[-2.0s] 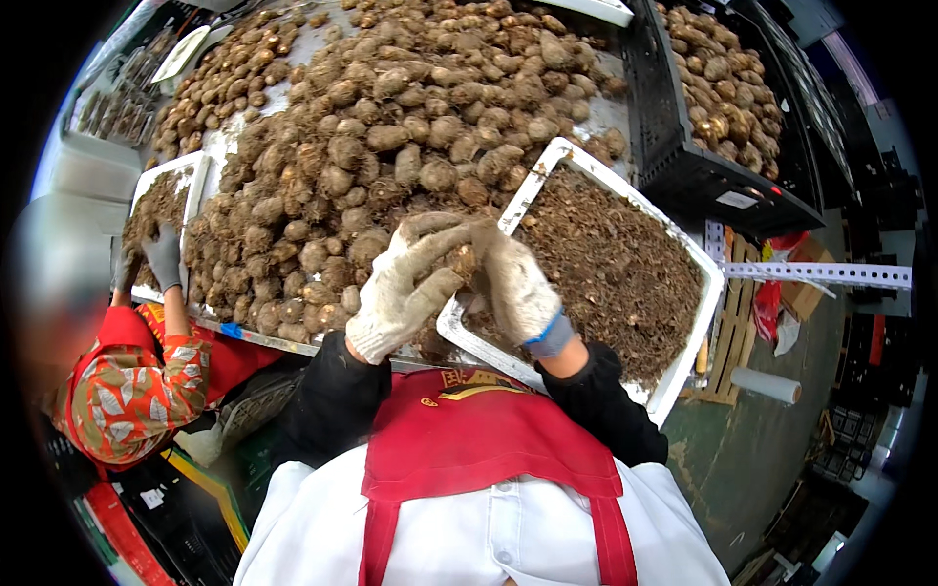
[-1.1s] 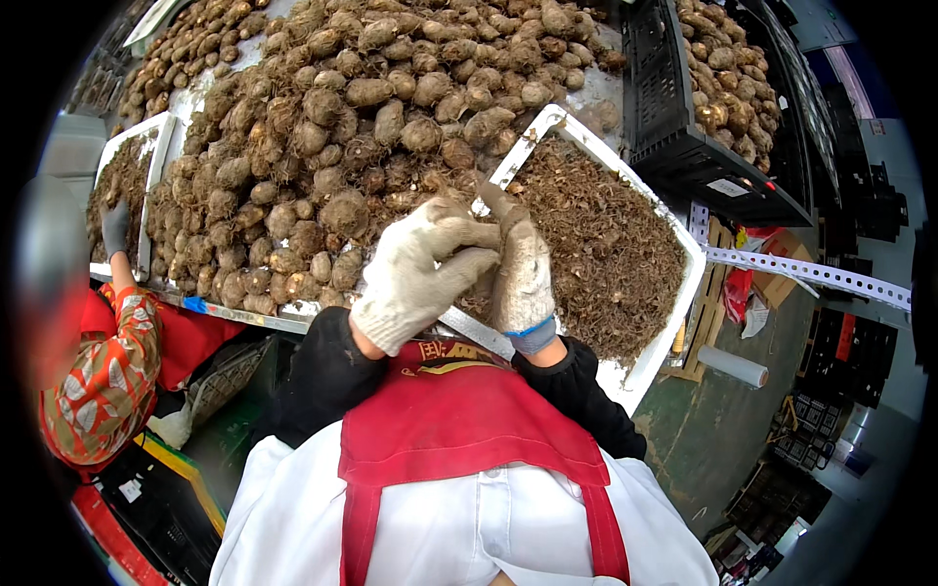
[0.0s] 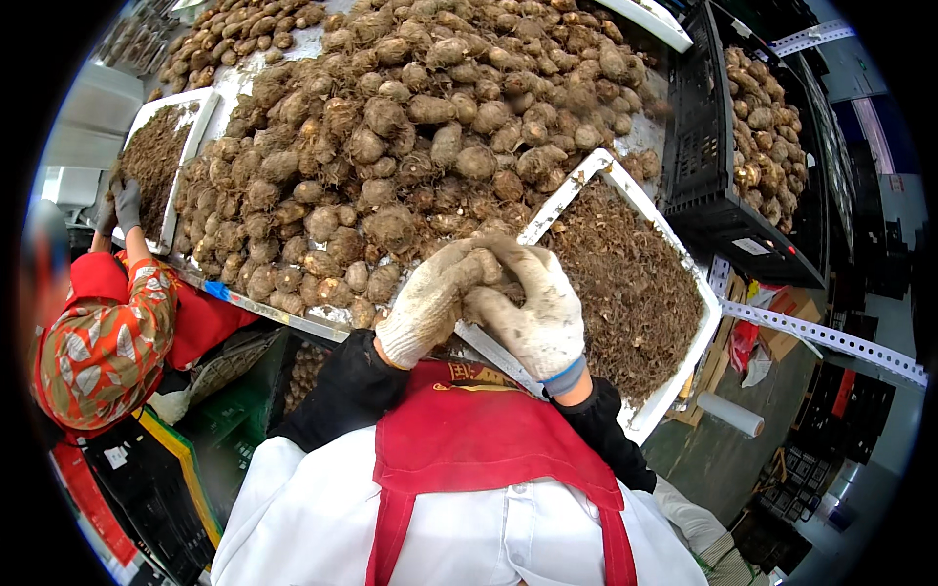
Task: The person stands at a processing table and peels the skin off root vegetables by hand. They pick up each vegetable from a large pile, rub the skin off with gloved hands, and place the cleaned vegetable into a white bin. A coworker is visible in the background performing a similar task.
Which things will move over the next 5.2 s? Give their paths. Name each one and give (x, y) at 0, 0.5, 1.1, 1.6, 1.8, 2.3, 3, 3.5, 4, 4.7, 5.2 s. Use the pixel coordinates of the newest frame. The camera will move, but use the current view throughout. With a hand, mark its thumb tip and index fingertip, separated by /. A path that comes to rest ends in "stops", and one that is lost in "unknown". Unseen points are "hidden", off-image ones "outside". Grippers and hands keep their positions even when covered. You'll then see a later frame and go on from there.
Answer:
oval taro root with a pale tip: hidden hidden hidden hidden (309, 134) (306, 133) (499, 256) (526, 265) (539, 279) (572, 285) (549, 302)
left hand: (476, 257)/(497, 243) (463, 264)/(483, 277) (276, 113)/(294, 103) (336, 149)/(336, 142) (315, 124)/(299, 126) (298, 139)/(280, 131) (420, 235)/(423, 199) (500, 236)/(509, 237) (532, 286)/(532, 271) (546, 291)/(537, 284) (546, 300)/(544, 277)
right hand: (487, 294)/(496, 256) (495, 292)/(496, 267) (527, 289)/(517, 279) (502, 318)/(490, 306) (492, 328)/(480, 319) (505, 328)/(494, 313) (548, 226)/(491, 228) (556, 258)/(532, 246) (572, 262)/(536, 259) (610, 280)/(578, 261) (571, 288)/(565, 274)

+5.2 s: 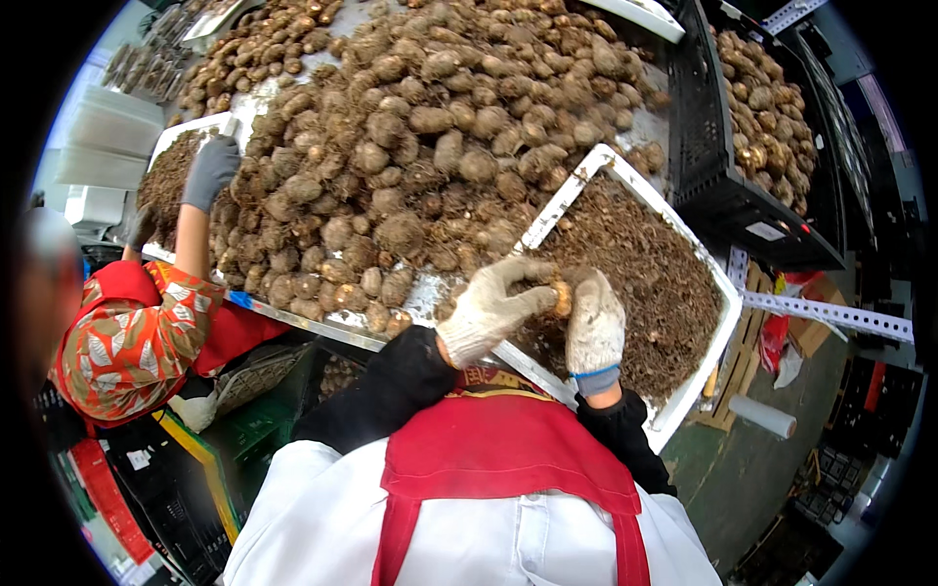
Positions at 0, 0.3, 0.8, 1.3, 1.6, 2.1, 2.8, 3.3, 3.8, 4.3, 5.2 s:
oval taro root with a pale tip: (557, 297) (554, 293) (548, 294) (577, 308) (575, 300) (589, 294) (515, 279) (407, 253) (349, 244) hidden hidden
left hand: (552, 294)/(551, 273) (542, 280)/(544, 268) (528, 274)/(533, 261) (534, 288)/(537, 267) (556, 305)/(564, 278) (548, 306)/(562, 249) (505, 257)/(534, 274) (392, 227)/(433, 248) (334, 204)/(345, 219) (367, 256)/(368, 255) (409, 294)/(398, 272)
right hand: (578, 282)/(574, 270) (568, 282)/(571, 270) (573, 282)/(560, 275) (618, 289)/(587, 262) (603, 274)/(566, 265) (623, 270)/(583, 258) (531, 287)/(533, 258) (569, 289)/(576, 268) (555, 309)/(555, 291) (539, 324)/(538, 304) (479, 324)/(474, 305)

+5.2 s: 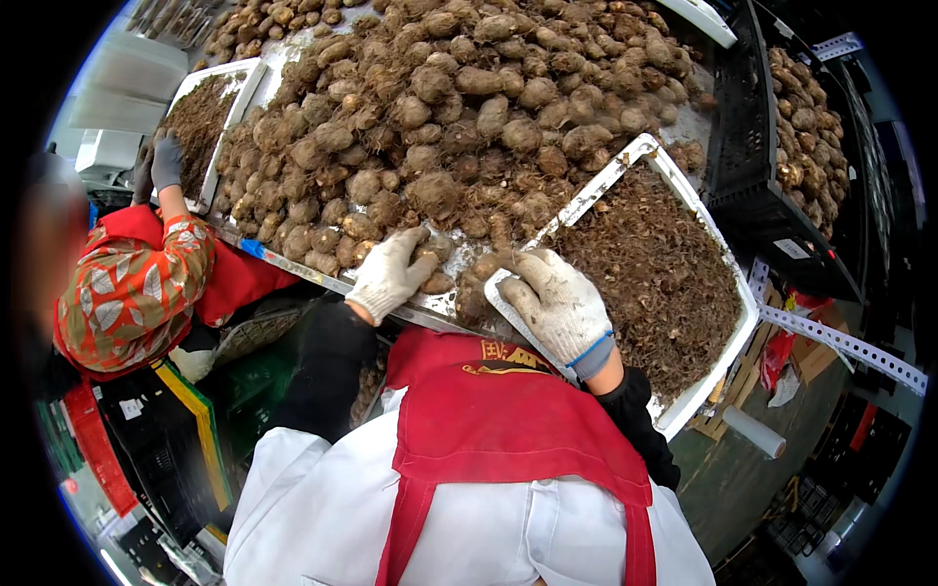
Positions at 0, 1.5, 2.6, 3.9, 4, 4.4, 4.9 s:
rounded brown taro root: (434, 251) (650, 295) (658, 295) (624, 274) (623, 277) (602, 284) (597, 293)
left hand: (432, 258)/(422, 234) (651, 242)/(659, 229) (638, 326)/(634, 317) (602, 265)/(616, 254) (600, 270)/(610, 252) (591, 278)/(589, 264) (582, 288)/(580, 270)
right hand: (508, 297)/(504, 277) (698, 294)/(668, 262) (658, 300)/(675, 278) (596, 295)/(635, 248) (598, 297)/(633, 252) (594, 307)/(618, 260) (583, 317)/(604, 272)

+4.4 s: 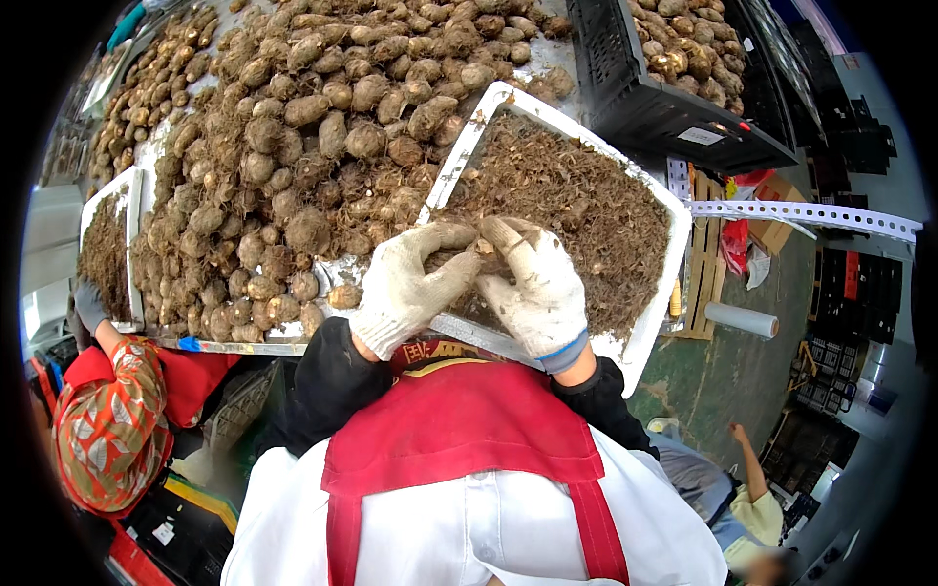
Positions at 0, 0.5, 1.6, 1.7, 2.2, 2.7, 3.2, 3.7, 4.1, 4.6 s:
rounded brown taro root: (482, 255) (482, 266) (443, 273) (443, 268) (340, 217) hidden hidden hidden hidden hidden
elongated taro root: hidden hidden (371, 240) (371, 240) (380, 237) (388, 235) (410, 245) (491, 251) (505, 250) (525, 266)
left hand: (468, 254)/(467, 239) (463, 268)/(461, 248) (410, 234)/(460, 262) (428, 239)/(462, 276) (315, 177)/(331, 197) (382, 257)/(395, 237) (416, 278)/(405, 233) (453, 217)/(460, 215) (484, 231)/(480, 241) (511, 252)/(514, 242)
right hand: (487, 280)/(491, 224) (477, 295)/(486, 241) (462, 256)/(461, 242) (450, 265)/(450, 240) (517, 226)/(521, 221) (489, 258)/(492, 227) (427, 266)/(413, 244) (514, 233)/(495, 226) (536, 230)/(504, 215) (551, 234)/(503, 225)

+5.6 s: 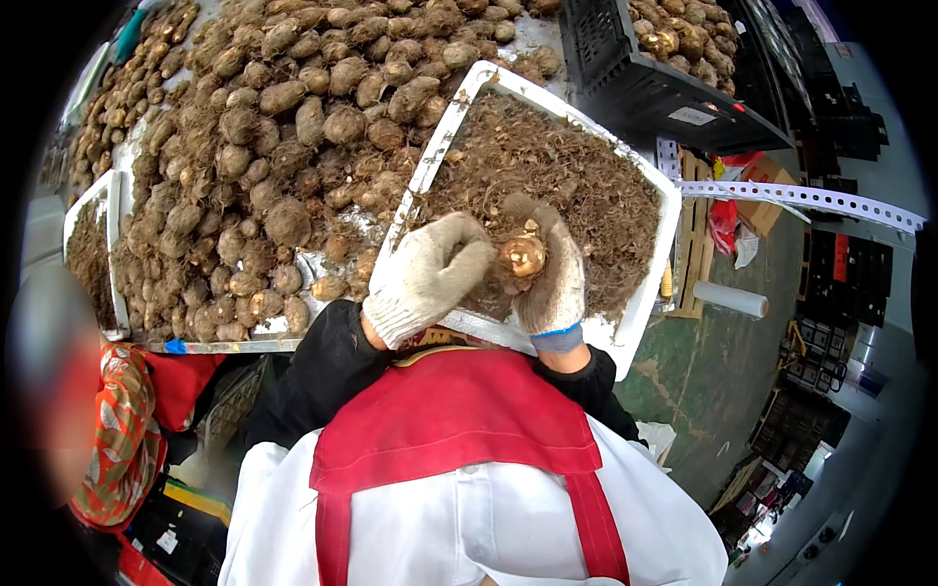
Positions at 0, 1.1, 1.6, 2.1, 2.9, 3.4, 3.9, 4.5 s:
elongated taro root: (520, 256) (511, 242) (488, 246) (466, 264) (472, 244) (426, 228) (394, 219) hidden
left hand: (475, 249)/(475, 257) (485, 238)/(486, 233) (477, 250)/(471, 254) (439, 218)/(479, 255) (460, 235)/(465, 224) (430, 256)/(419, 207) (402, 229)/(387, 200) (293, 201)/(266, 214)
right hand: (563, 221)/(518, 203) (540, 225)/(503, 219) (497, 237)/(498, 202) (495, 257)/(493, 209) (511, 193)/(490, 182) (449, 244)/(440, 217) (434, 261)/(430, 253) (466, 254)/(454, 243)

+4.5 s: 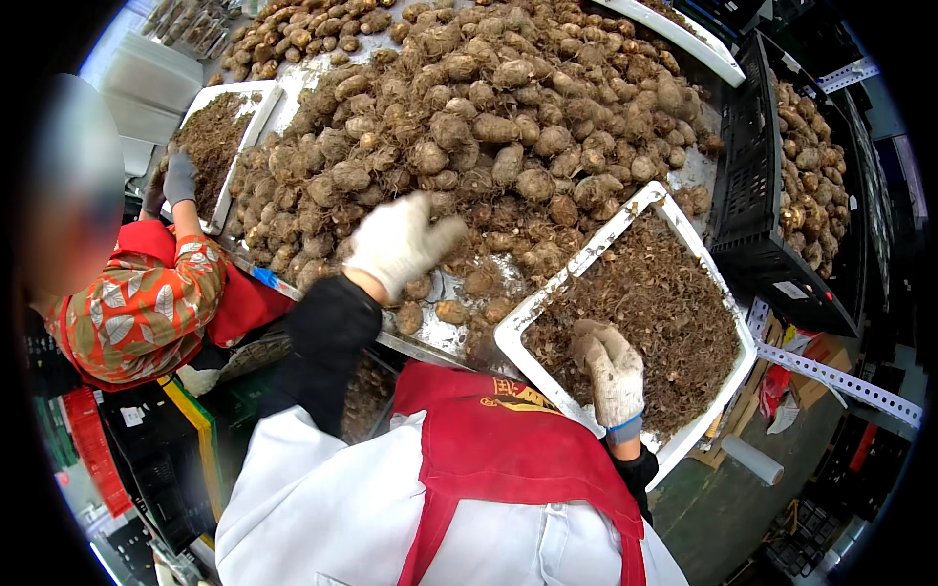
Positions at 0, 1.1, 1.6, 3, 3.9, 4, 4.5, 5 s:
large round hairy taro root: (451, 242) (557, 310) (571, 310) (557, 320) (555, 311) (551, 310) (565, 316) (555, 343)
left hand: (457, 224)/(420, 219) (579, 319)/(559, 282) (594, 301)/(583, 297) (580, 340)/(568, 302) (526, 263)/(557, 271) (521, 267)/(546, 269) (533, 263)/(562, 283) (537, 297)/(566, 312)
right hand: (589, 342)/(578, 328) (601, 307)/(593, 292) (611, 316)/(603, 297) (594, 342)/(596, 332) (560, 329)/(574, 308) (556, 328)/(567, 311) (595, 341)/(591, 325) (613, 315)/(604, 305)

